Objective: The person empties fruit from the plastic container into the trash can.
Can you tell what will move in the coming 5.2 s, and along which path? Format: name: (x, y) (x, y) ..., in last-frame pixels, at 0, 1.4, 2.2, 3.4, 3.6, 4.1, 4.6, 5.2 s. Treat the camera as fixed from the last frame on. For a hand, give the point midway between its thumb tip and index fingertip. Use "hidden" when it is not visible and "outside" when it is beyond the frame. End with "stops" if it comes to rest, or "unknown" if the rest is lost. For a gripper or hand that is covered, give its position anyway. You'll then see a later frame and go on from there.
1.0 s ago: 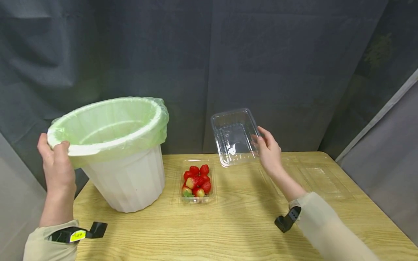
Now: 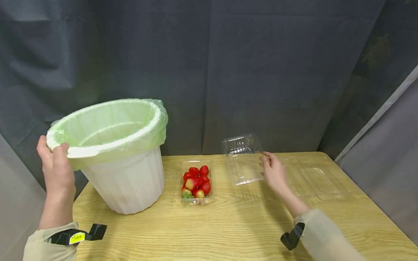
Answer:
clear plastic container: (245, 159) (242, 179) (245, 182) stops
right hand: (268, 154) (265, 172) (268, 174) (248, 166) (242, 166) (229, 170) (224, 174) (220, 177)

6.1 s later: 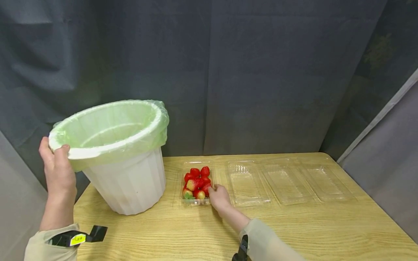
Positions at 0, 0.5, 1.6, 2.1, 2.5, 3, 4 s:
clear plastic container: (197, 183) (197, 183) (198, 180) (200, 172) (203, 165) (203, 156) (206, 135)
bunch of strawberries: (197, 183) (197, 183) (197, 180) (201, 173) (204, 167) (205, 157) (206, 137)
right hand: (218, 184) (217, 180) (219, 172) (224, 164) (226, 157) (227, 148) (229, 127)

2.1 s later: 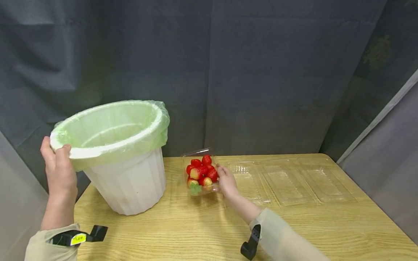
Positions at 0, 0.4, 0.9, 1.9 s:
clear plastic container: (201, 173) (203, 166) (204, 156) (207, 136)
bunch of strawberries: (201, 173) (204, 167) (205, 158) (207, 137)
right hand: (224, 165) (227, 158) (227, 149) (230, 128)

